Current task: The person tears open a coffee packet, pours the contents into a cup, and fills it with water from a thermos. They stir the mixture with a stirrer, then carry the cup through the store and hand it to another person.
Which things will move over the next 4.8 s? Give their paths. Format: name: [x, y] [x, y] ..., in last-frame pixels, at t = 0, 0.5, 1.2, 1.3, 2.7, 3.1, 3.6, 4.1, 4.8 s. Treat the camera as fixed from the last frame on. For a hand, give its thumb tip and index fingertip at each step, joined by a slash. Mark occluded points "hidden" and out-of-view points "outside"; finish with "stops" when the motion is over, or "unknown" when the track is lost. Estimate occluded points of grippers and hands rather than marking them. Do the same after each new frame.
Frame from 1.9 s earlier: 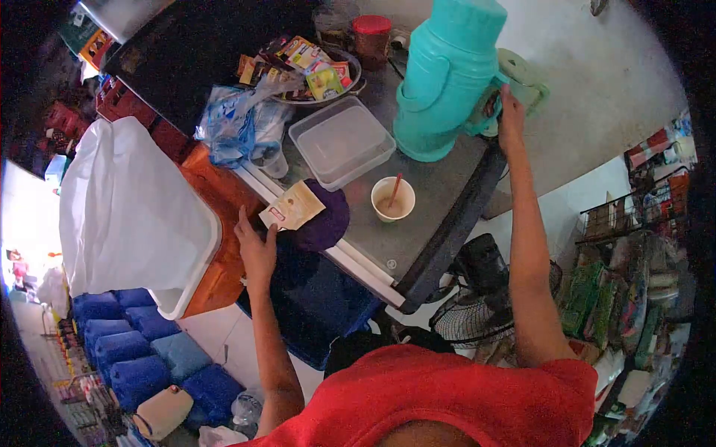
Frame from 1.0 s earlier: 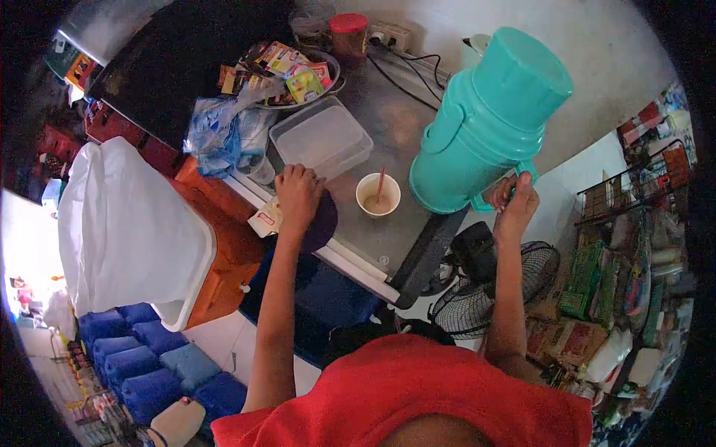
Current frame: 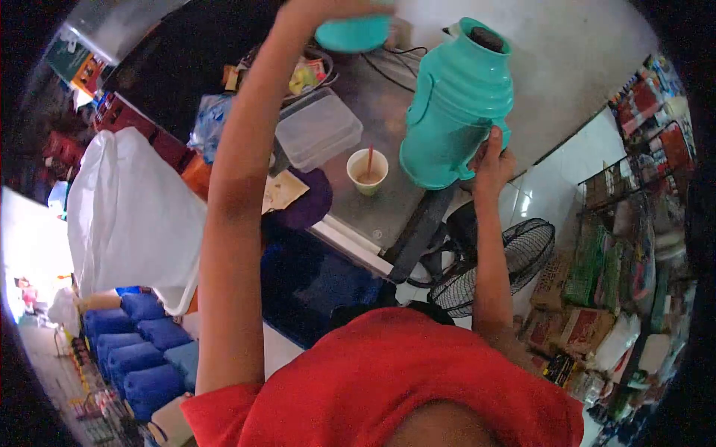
teal thermos: [456, 109] [456, 108] [458, 108] [458, 107] [458, 153] [442, 155] [437, 154] stops
teal thermos cap: [372, 91] [310, 125] [307, 119] stops
dark brown thermos stopper: hidden [486, 39] [483, 37] [479, 11] hidden hidden hidden hidden hidden

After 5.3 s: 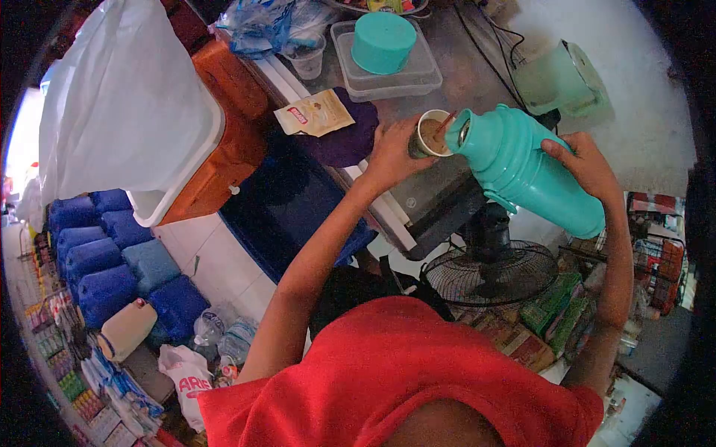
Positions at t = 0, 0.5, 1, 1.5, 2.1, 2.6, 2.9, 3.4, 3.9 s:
teal thermos: [527, 170] [528, 170] [527, 170] [528, 172] [581, 137] [537, 48] [517, 36] [515, 42] [515, 44]
dark brown thermos stopper: hidden hidden hidden hidden [392, 140] hidden outside [576, 2] outside
left hand: [432, 162]/[419, 116] [431, 161]/[419, 117] [432, 161]/[417, 115] [418, 174]/[408, 124] [400, 158]/[404, 126] unknown
right hand: [546, 145]/[559, 158] [545, 144]/[556, 156] [546, 145]/[557, 158] [559, 157]/[565, 162] [654, 164]/[638, 170] [606, 92]/[588, 98] [586, 74]/[569, 82] [576, 72]/[556, 79] [581, 89]/[574, 81]

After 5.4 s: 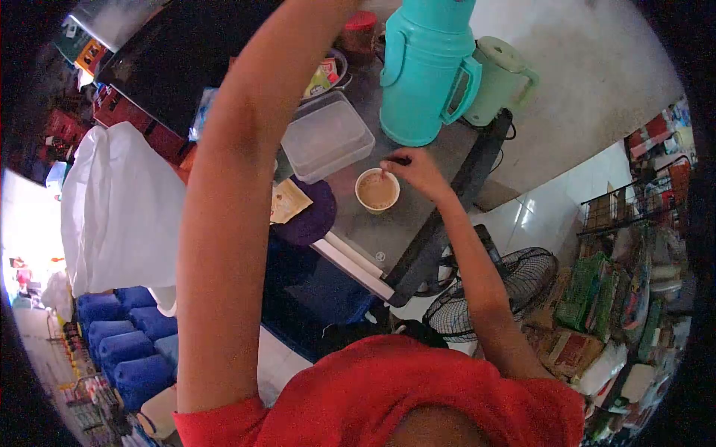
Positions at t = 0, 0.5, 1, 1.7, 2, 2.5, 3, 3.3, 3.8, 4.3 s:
red stirrer: hidden [371, 191] [380, 193] [378, 186] [378, 184] [383, 190] [389, 185] [385, 193] [383, 180] [380, 196]

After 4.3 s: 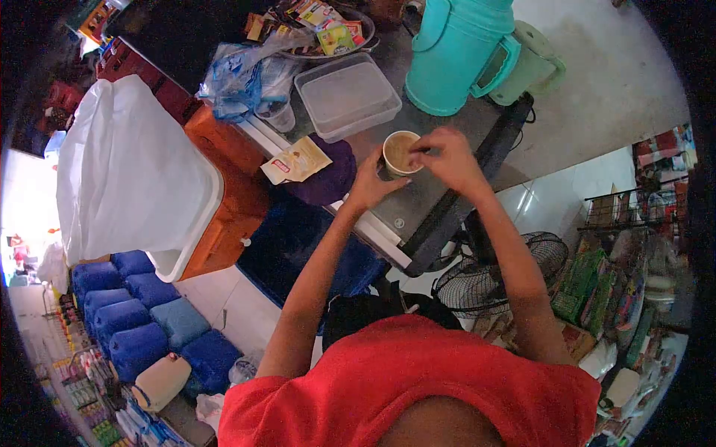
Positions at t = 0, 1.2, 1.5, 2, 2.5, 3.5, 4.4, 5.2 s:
red stirrer: [409, 159] [407, 140] [419, 140] [401, 160] [417, 144] [418, 146] [411, 157] [409, 149]
right hand: [417, 156]/[418, 146] [414, 137]/[414, 128] [421, 138]/[421, 131] [410, 153]/[409, 147] [417, 145]/[417, 139] [419, 148]/[419, 142] [417, 154]/[415, 149] [414, 151]/[414, 143]

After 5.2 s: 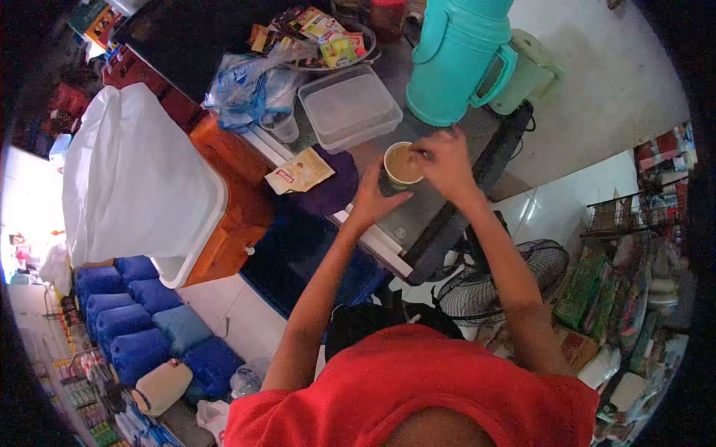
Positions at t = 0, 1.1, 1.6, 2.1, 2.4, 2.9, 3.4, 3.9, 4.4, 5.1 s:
paper cup: [404, 165] [402, 164] [404, 164] [417, 173] [429, 196] [463, 275] [501, 359] [570, 363] [617, 335] [653, 267]
red stirrer: [409, 160] [403, 162] [410, 150] [408, 188] [446, 208] [486, 255] [519, 338] [590, 344] [631, 319] [661, 254]
left hand: [409, 195]/[387, 155] [413, 189]/[394, 148] [416, 187]/[398, 146] [428, 198]/[407, 150] [438, 227]/[423, 167] [445, 328]/[452, 252] [473, 383]/[496, 346] [551, 381]/[574, 353] [607, 349]/[621, 325] [651, 275]/[658, 256]
right hand: [414, 162]/[414, 154] [413, 162]/[412, 152] [420, 151]/[418, 144] [442, 179]/[426, 175] [445, 203]/[427, 194] [470, 281]/[451, 267] [503, 370]/[489, 351] [567, 372]/[563, 358] [610, 345]/[609, 333] [649, 276]/[646, 266]

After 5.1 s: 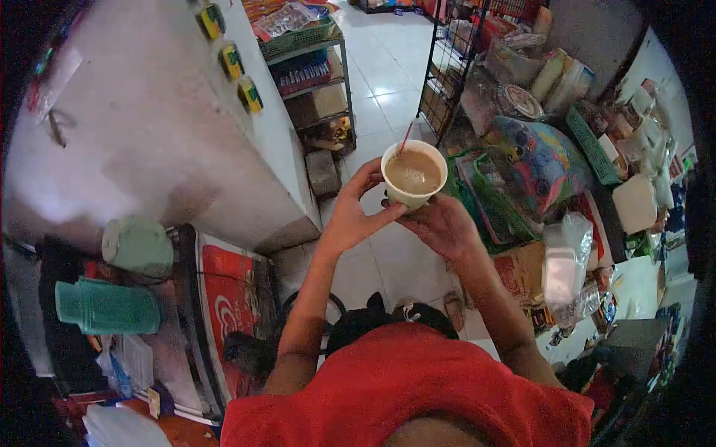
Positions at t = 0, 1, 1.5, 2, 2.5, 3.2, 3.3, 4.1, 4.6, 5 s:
paper cup: [413, 175] [392, 27] outside outside outside outside outside outside outside outside
red stirrer: [405, 137] [385, 13] outside outside outside outside outside outside stops
left hand: [404, 208]/[389, 161] [392, 31]/[380, 19] outside outside outside outside outside outside outside outside
right hand: [428, 190]/[406, 187] [403, 33]/[392, 37] [382, 2]/[374, 6] outside outside outside outside outside outside outside

